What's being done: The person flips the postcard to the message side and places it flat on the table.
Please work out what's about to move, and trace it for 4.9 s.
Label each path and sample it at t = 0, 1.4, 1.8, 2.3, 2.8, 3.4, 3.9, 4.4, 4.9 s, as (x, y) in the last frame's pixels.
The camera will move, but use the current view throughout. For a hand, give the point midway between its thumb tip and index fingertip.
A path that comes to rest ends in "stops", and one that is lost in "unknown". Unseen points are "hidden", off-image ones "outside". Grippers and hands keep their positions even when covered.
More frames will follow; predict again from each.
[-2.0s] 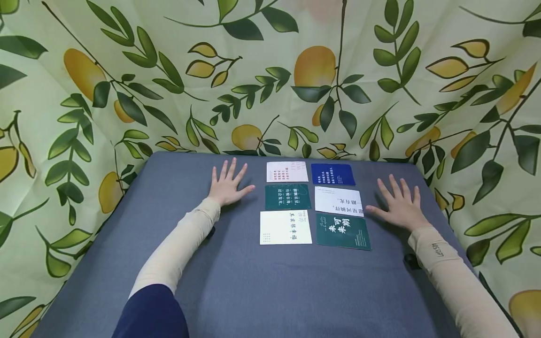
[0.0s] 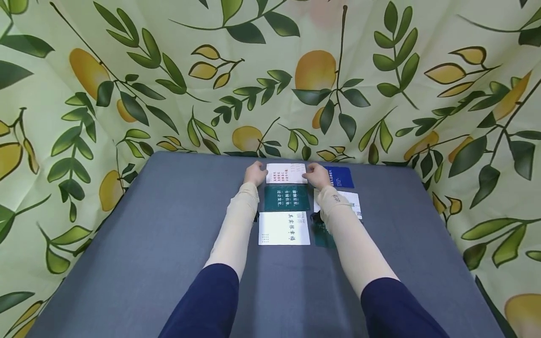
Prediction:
pale pink postcard with red text: (287, 173) (286, 168) (288, 164) (288, 162) (287, 161) (284, 168) (284, 173) stops
left hand: (267, 168) (267, 166) (272, 161) (274, 158) (275, 162) (269, 174) stops
right hand: (309, 171) (309, 170) (311, 164) (308, 162) (309, 165) (306, 172) (304, 177) (302, 185) (302, 184)

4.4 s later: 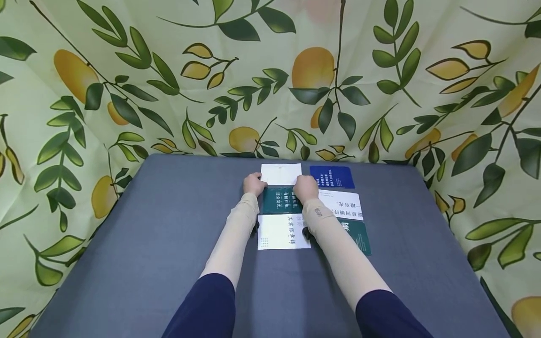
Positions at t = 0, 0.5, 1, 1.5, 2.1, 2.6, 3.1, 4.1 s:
left hand: (265, 180) (266, 179) (269, 176) (301, 170) (308, 169) unknown
right hand: (301, 186) (302, 185) (313, 172) (350, 169) (363, 174) (364, 177) (365, 176) (360, 166)

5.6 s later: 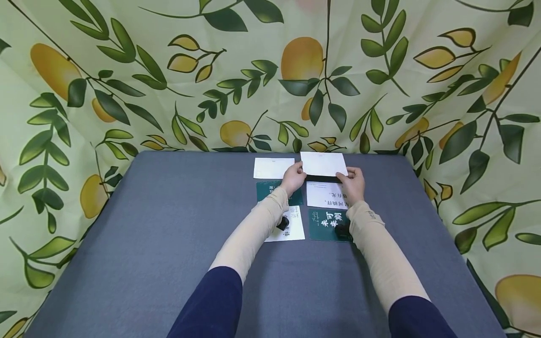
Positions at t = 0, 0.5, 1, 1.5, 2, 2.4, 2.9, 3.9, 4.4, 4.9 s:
teal postcard with small white text: (268, 191) (268, 191) (268, 191) (268, 191) (268, 191) (268, 191) (268, 191) (277, 193) (278, 190) (278, 185)
left hand: (308, 167) (313, 170) (314, 180) (315, 181) (312, 180) (301, 176) (287, 185) (259, 179) stops
right hand: (346, 171) (346, 173) (345, 175) (345, 174) (345, 169) (334, 166) (309, 182) (306, 191) (308, 189) (308, 185)

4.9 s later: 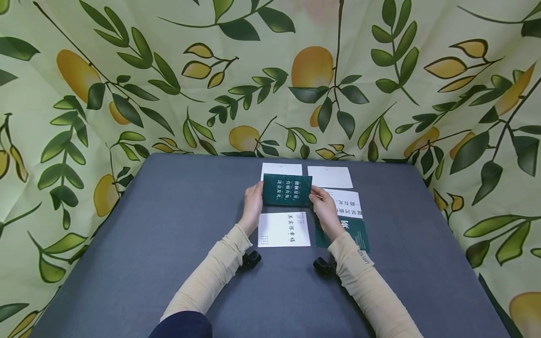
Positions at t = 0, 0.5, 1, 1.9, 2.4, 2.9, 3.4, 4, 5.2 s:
left hand: (263, 183) (265, 181) (268, 189) (265, 201) (266, 203) (266, 201) (286, 195) (325, 201) (321, 195)
right hand: (315, 190) (312, 187) (311, 191) (304, 200) (304, 202) (305, 201) (321, 192) (359, 196) (370, 199)

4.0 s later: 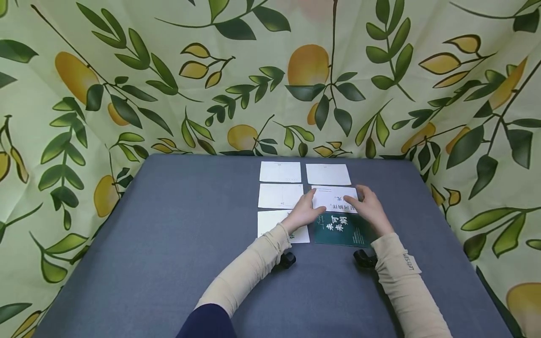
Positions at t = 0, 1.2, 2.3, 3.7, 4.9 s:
lavender-white postcard with dark text: (335, 199) (338, 196) (335, 184) (333, 197) (333, 198)
left hand: (323, 198) (319, 192) (319, 182) (317, 202) (317, 201)
right hand: (357, 192) (367, 195) (368, 186) (360, 204) (359, 202)

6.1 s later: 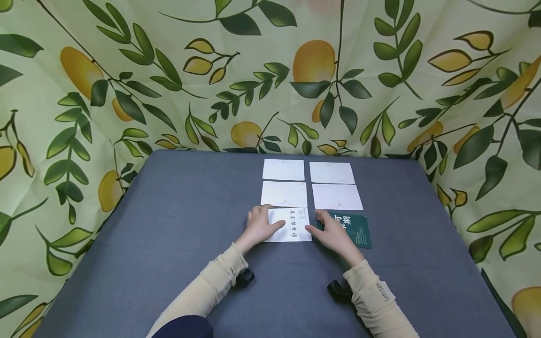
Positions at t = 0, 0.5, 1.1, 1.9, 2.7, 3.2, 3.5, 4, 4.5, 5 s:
cream postcard with green calligraphy: (287, 224) (283, 226) (283, 224) (285, 207) (288, 205) (283, 220) (282, 224) (281, 223) (282, 224) (285, 226)
left hand: (281, 216) (273, 221) (269, 221) (263, 208) (265, 205) (267, 216) (266, 221) (266, 221) (267, 221) (288, 215)
right hand: (315, 219) (305, 223) (307, 224) (316, 206) (320, 204) (309, 220) (308, 225) (306, 224) (307, 224) (319, 219)

